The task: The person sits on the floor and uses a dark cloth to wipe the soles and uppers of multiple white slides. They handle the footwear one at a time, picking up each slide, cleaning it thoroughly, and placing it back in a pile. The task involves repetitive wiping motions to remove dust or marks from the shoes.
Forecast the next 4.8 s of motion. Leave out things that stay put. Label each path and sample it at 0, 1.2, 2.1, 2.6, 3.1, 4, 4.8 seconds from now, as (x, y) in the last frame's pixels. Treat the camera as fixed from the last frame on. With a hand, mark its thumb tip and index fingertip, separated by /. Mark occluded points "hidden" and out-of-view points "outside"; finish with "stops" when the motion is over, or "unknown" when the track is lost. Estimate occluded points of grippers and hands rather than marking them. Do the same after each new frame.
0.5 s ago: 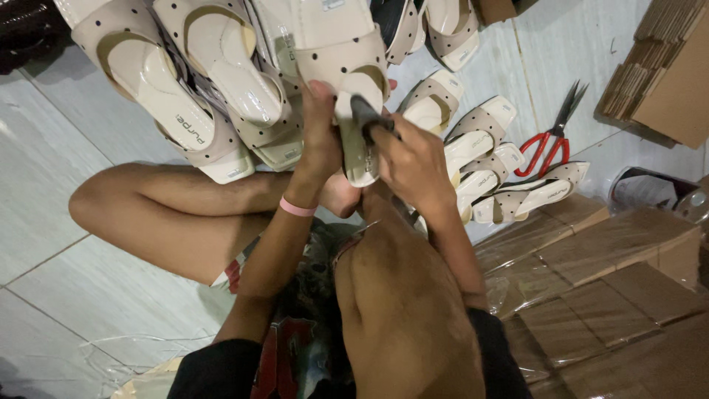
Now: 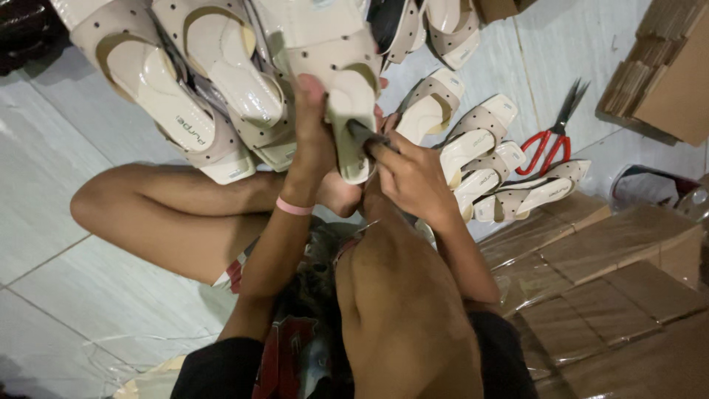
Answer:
white polka-dot slide: (340, 80) (346, 86) (409, 148) (411, 136) (448, 116) (425, 131) (425, 131)
dark wiping cloth: (366, 135) (361, 121) (491, 104) (458, 90) (506, 76) (524, 67) (491, 111)
left hand: (302, 78)/(366, 66) (317, 94)/(341, 70) (375, 178)/(372, 150) (398, 178)/(381, 138) (426, 157)/(414, 117) (404, 160)/(407, 128) (423, 158)/(451, 134)
right hand: (383, 154)/(373, 141) (378, 151)/(369, 135) (462, 113)/(476, 106) (441, 108)/(448, 97) (486, 82)/(497, 73) (514, 67)/(513, 63) (487, 126)/(481, 109)

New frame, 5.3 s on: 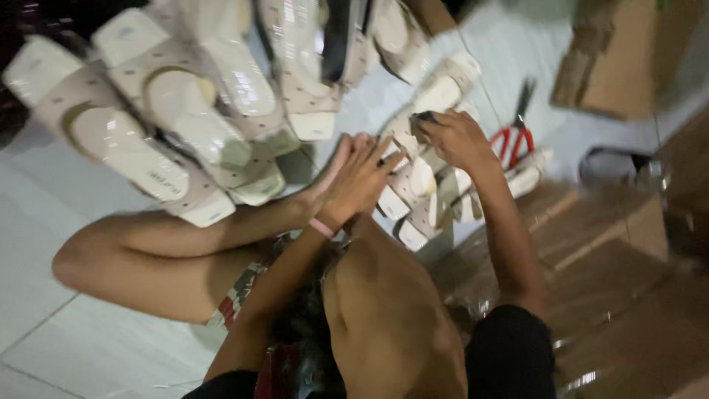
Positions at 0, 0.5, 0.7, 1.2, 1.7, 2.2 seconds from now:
dark wiping cloth: (423, 122) outside outside outside outside outside
white polka-dot slide: (235, 58) (235, 58) (235, 58) (235, 58) (204, 15) (128, 2)
left hand: (387, 178)/(400, 151) (273, 71)/(184, 16) (275, 74)/(184, 17) (254, 75)/(162, 13) (247, 61)/(152, 19) (208, 70)/(104, 44)

